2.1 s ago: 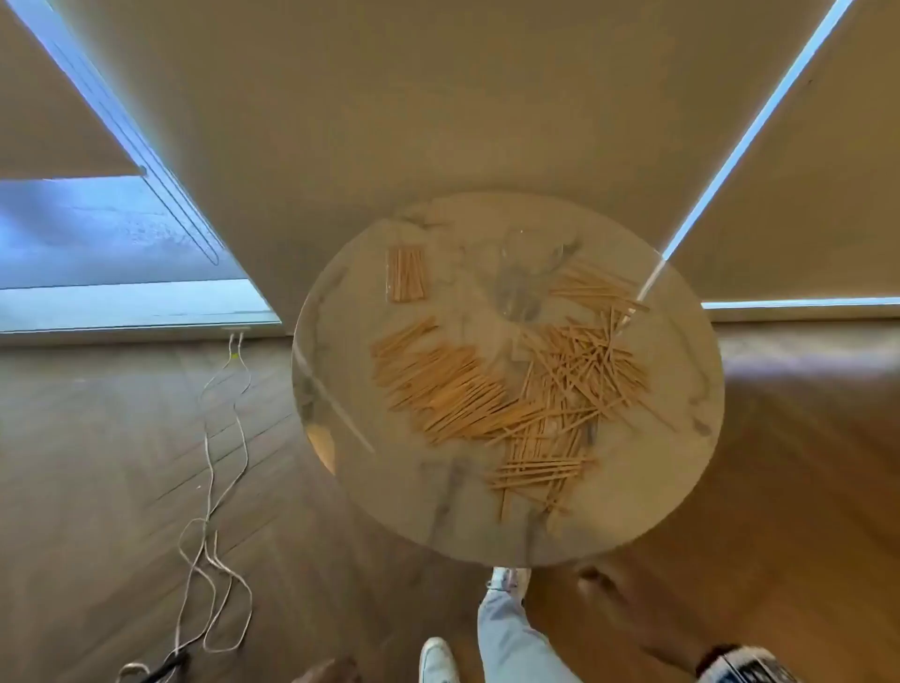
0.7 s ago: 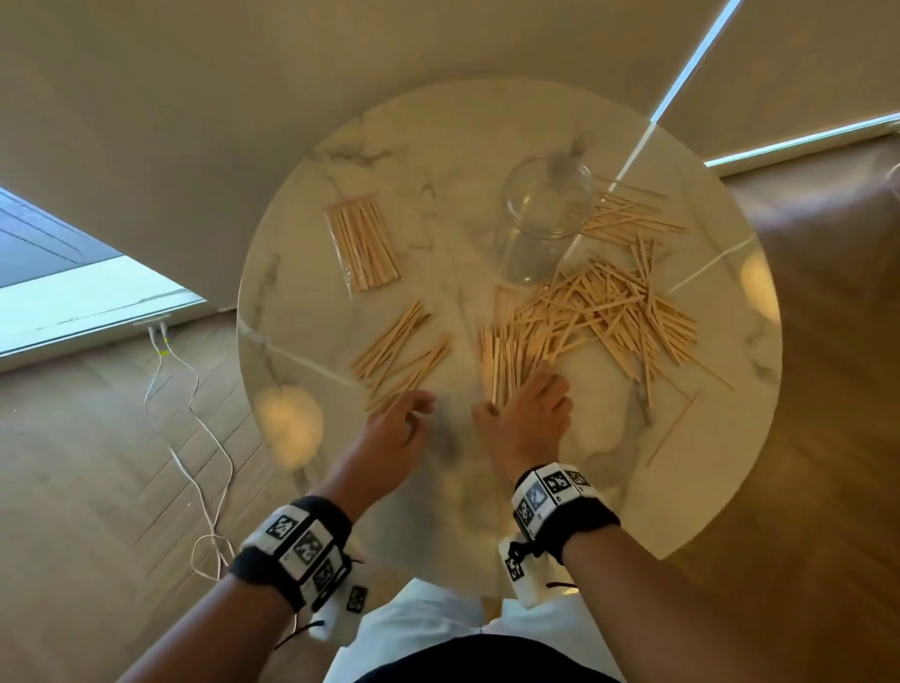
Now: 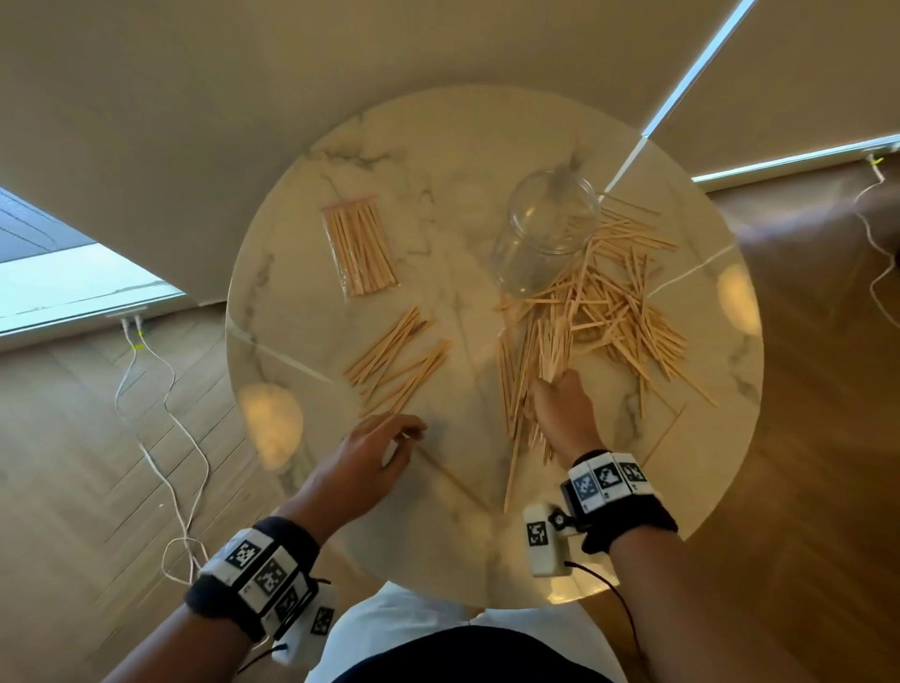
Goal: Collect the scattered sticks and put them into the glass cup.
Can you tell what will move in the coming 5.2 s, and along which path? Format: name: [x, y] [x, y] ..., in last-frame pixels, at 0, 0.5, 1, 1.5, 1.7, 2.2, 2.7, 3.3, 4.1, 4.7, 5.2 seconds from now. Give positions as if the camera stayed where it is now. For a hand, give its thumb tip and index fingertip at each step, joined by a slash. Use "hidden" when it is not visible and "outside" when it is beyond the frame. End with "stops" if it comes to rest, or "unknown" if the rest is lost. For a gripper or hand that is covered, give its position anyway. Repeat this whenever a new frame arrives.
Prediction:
bunch of wooden sticks: [554, 359] [572, 398] [548, 398] [548, 392] [537, 387] [530, 392] [552, 383] [590, 368] [593, 253] [540, 204] [535, 234]
left hand: [412, 443]/[424, 427] [482, 406]/[488, 391] [506, 308]/[489, 303] [520, 319]/[533, 333] [507, 323]/[518, 339] [518, 343]/[516, 340] [485, 346]/[480, 353] [588, 387]/[569, 356] [529, 208]/[546, 185] [565, 263]/[512, 180] [525, 298]/[484, 244]
right hand: [540, 383]/[543, 384] [555, 401]/[563, 414] [558, 432]/[557, 431] [536, 410]/[549, 415] [524, 406]/[537, 410] [533, 412]/[540, 410] [545, 402]/[558, 409] [583, 328]/[596, 356] [572, 273]/[593, 289] [522, 179]/[540, 192] [638, 194]/[635, 194]

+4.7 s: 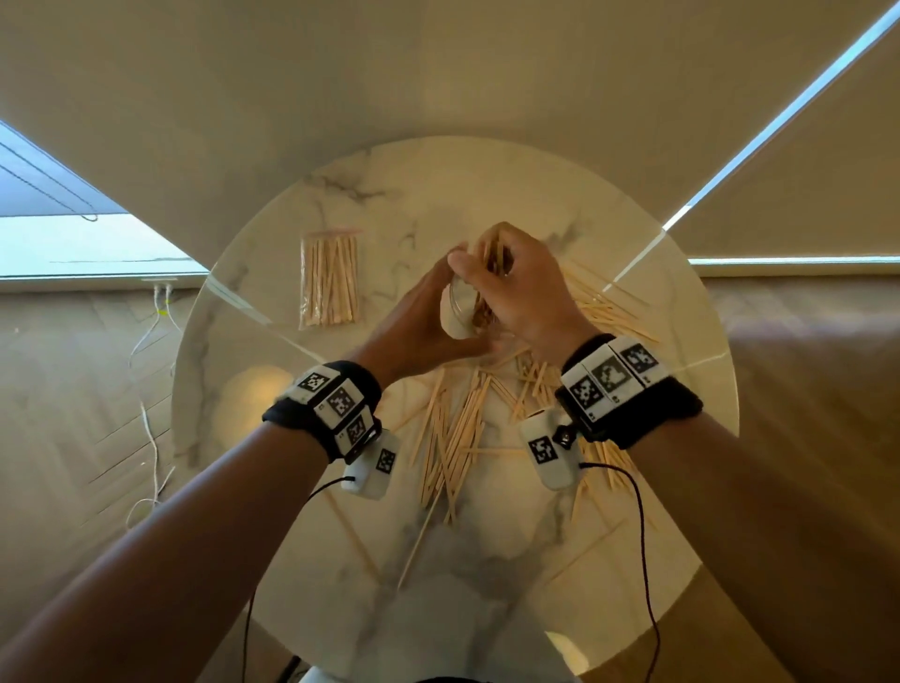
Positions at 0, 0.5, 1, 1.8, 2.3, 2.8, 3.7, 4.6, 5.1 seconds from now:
bunch of wooden sticks: [491, 279] [480, 306] stops
bunch of wooden sticks: [548, 387] [548, 387] [535, 443] [518, 425] [545, 418] [543, 481] [524, 459] [453, 473] [445, 477]
left hand: [498, 345]/[468, 248] [459, 369]/[432, 304] [496, 468]/[490, 427] [386, 486]/[396, 470] [398, 469]/[410, 459] [496, 412]/[497, 408] [468, 484]/[480, 483] [393, 405]/[409, 391] [453, 376]/[474, 383]
right hand: [457, 255]/[479, 270] [589, 291]/[590, 289] [512, 441]/[557, 424] [505, 426]/[553, 395] [530, 406]/[555, 394] [499, 469]/[493, 463] [505, 393]/[515, 429] [419, 468]/[441, 490] [404, 475]/[419, 480]

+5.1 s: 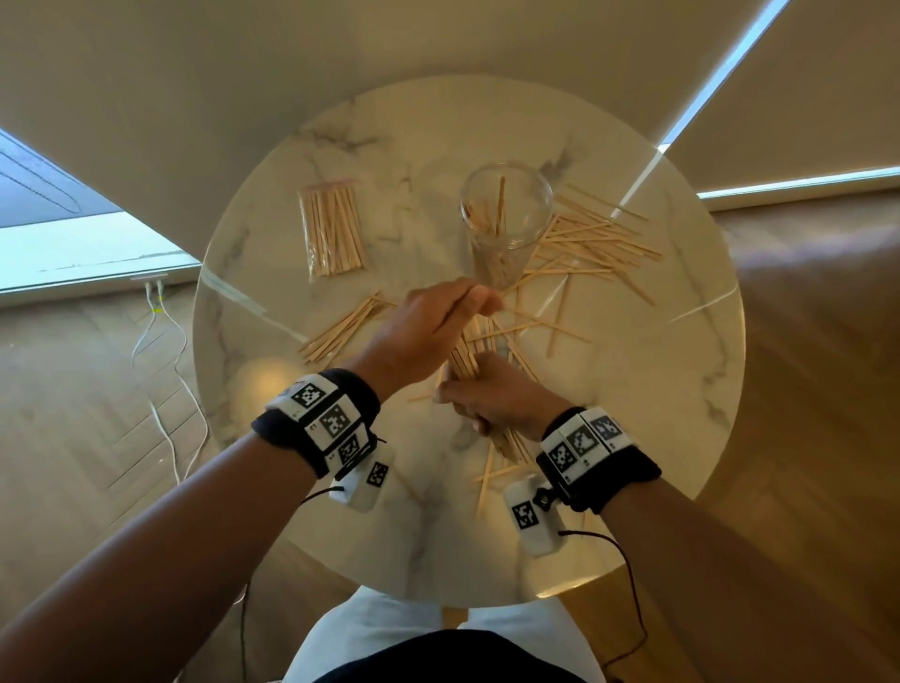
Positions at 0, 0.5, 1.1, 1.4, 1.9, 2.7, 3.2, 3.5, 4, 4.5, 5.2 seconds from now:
bunch of wooden sticks: [481, 377] [527, 343] [595, 111] [501, 175] [484, 216] [501, 217] stops
bunch of wooden sticks: [596, 245] [596, 245] [596, 245] [596, 245] [596, 245] [596, 245] [566, 243] [558, 312] [559, 329] [554, 324] [534, 318]
left hand: [475, 288]/[494, 296] [435, 361]/[454, 338] [518, 267]/[469, 166] [516, 259]/[483, 171] [514, 262]/[475, 172] [495, 268]/[453, 187] [502, 353]/[468, 308] [527, 375]/[502, 338] [524, 369]/[493, 346] [515, 369]/[505, 352] [440, 400]/[445, 386]
right hand: [437, 393]/[452, 394] [513, 294]/[534, 323] [543, 76]/[566, 113] [469, 172]/[484, 183] [500, 220]/[494, 224] [573, 168]/[557, 163] [578, 248]/[600, 233] [577, 323]/[579, 286] [587, 316]/[593, 289] [536, 346]/[587, 304] [514, 337]/[548, 324]

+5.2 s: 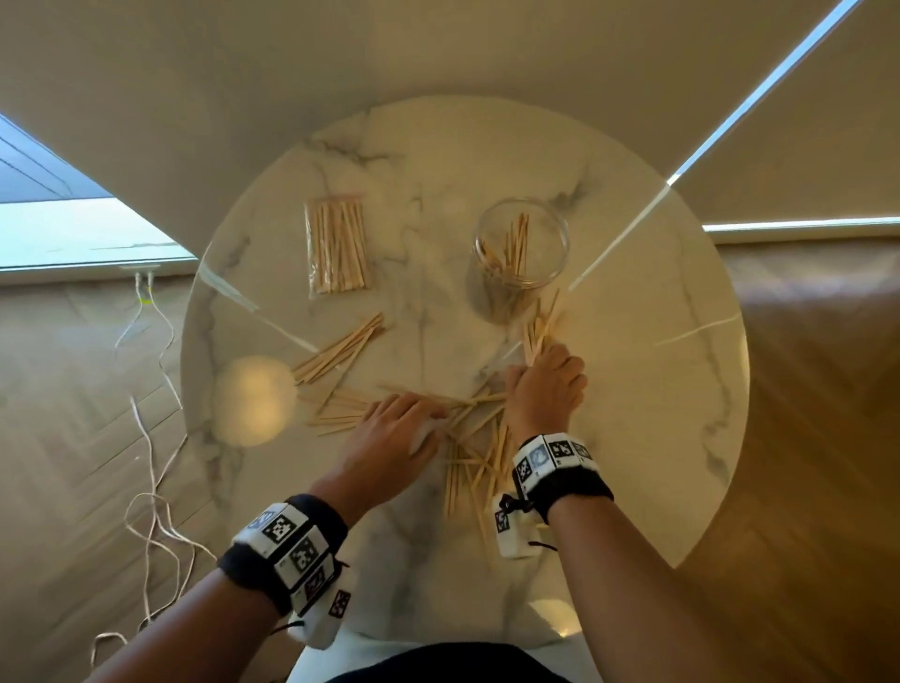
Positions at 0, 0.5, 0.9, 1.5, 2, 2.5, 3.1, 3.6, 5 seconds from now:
bunch of wooden sticks: [539, 352] [544, 351] [583, 343] [608, 360] [621, 353] [593, 395] [511, 411] [529, 355] [528, 239]
left hand: [438, 435]/[443, 419] [421, 477]/[433, 463] [409, 488]/[421, 477] [557, 401]/[544, 344] [606, 388]/[613, 372] [539, 298]/[527, 282] [470, 273]/[502, 269] [429, 381]/[453, 339] [528, 300]/[473, 210]
right hand: [517, 371]/[552, 359] [525, 354]/[556, 342] [575, 334]/[586, 337] [601, 314]/[600, 339] [608, 304]/[607, 335] [558, 356]/[570, 384] [460, 392]/[490, 426] [537, 277]/[548, 322] [514, 225]/[516, 226]

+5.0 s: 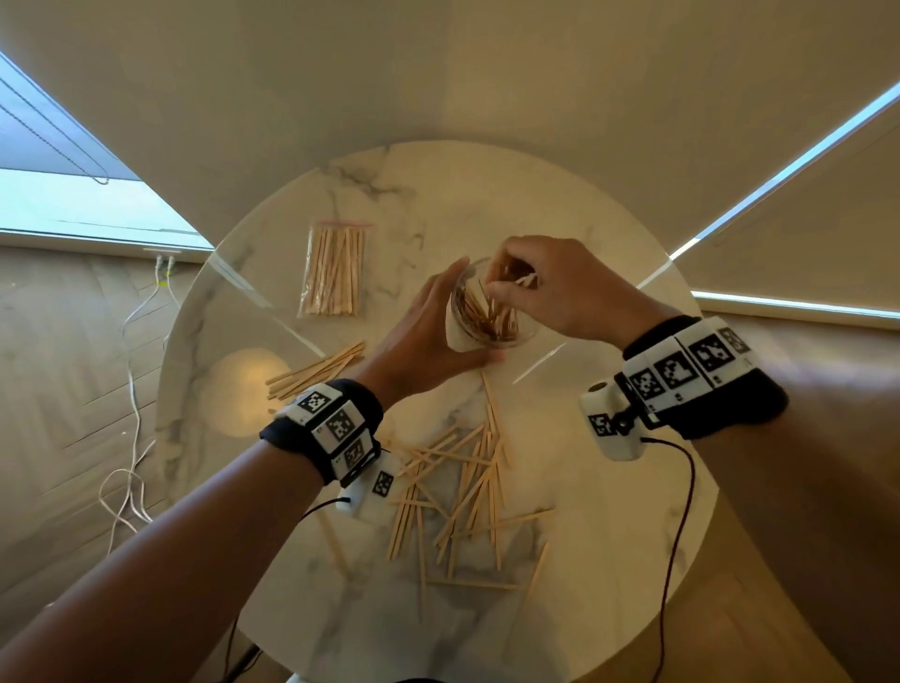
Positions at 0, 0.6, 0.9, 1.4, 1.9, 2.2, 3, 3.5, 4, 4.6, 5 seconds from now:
left hand: [499, 357]/[460, 260] [498, 355]/[465, 266] [495, 355]/[467, 268] [497, 355]/[467, 272] [495, 354]/[470, 272] [494, 354]/[468, 272] [495, 356]/[468, 274] [493, 353]/[467, 271] [493, 356]/[467, 273] [412, 411]/[408, 370] [401, 496]/[409, 465]
right hand: [491, 285]/[494, 286] [501, 321]/[476, 297] [486, 303]/[483, 300] [488, 311]/[491, 299] [491, 307]/[486, 304] [480, 327]/[464, 324] [491, 316]/[480, 306] [472, 295]/[465, 275] [493, 295]/[468, 296] [538, 449]/[528, 446] [495, 572]/[506, 564]

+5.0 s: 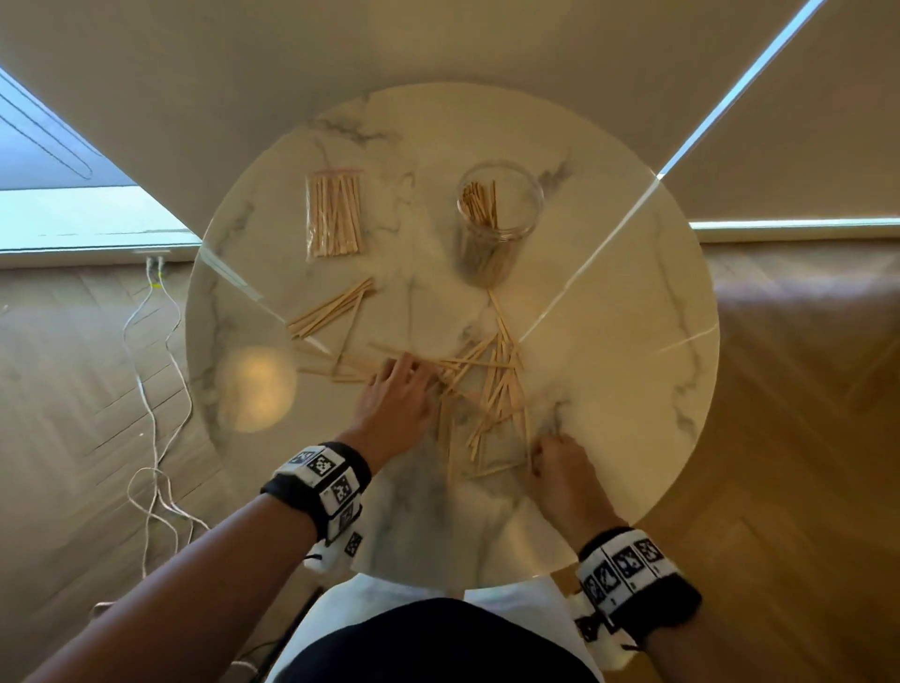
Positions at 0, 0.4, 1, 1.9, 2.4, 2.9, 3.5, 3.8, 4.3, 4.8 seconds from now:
bunch of wooden sticks: [475, 394] [473, 387] [457, 386] [452, 383] [448, 379] [462, 375] [463, 380] [459, 382] [466, 388] [471, 386]
left hand: [430, 406]/[433, 381] [383, 335]/[374, 307] [417, 378]/[404, 361] [407, 496]/[398, 462] [374, 458]/[380, 441] [404, 378]/[403, 368] [445, 432]/[444, 416] [453, 508]/[470, 481] [428, 365]/[442, 354] [468, 333]/[482, 318]
right hand: [525, 463]/[534, 456] [529, 374]/[536, 362] [494, 403]/[497, 378] [446, 516]/[430, 505] [422, 514]/[408, 509] [535, 406]/[537, 393] [471, 369]/[491, 354] [486, 346]/[490, 337] [489, 494]/[472, 482] [493, 432]/[480, 423]

